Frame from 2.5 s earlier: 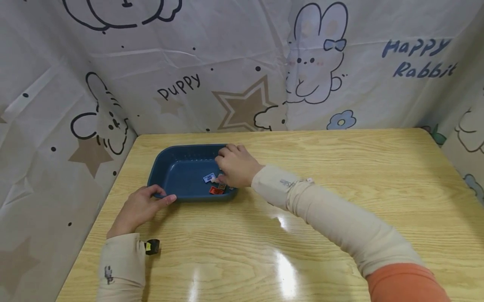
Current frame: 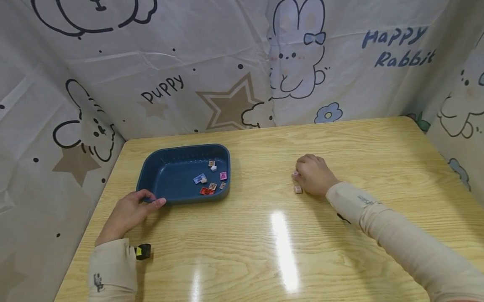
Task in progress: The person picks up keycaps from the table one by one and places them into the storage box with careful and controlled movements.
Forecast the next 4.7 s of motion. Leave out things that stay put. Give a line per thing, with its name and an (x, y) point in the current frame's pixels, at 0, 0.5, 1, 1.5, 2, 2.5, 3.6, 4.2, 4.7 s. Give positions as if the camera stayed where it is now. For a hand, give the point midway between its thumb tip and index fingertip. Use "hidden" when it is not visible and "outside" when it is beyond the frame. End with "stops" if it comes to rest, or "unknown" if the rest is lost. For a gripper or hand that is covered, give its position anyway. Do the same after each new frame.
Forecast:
brown and white keycap: (295, 175) (282, 171) (253, 167) (228, 167) (215, 170) (214, 178) stops
right hand: (288, 173) (274, 170) (246, 167) (224, 167) (211, 168) (219, 167) (282, 183) (289, 189) (286, 187)

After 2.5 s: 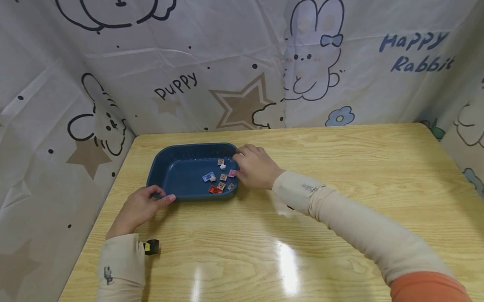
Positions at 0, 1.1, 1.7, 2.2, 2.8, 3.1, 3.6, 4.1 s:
pale pinkish-white keycap: hidden hidden (308, 191) (305, 190) (269, 175) (248, 170) (227, 169) hidden
right hand: (229, 166) (291, 185) (299, 191) (295, 189) (263, 176) (244, 170) (223, 169) (217, 168)

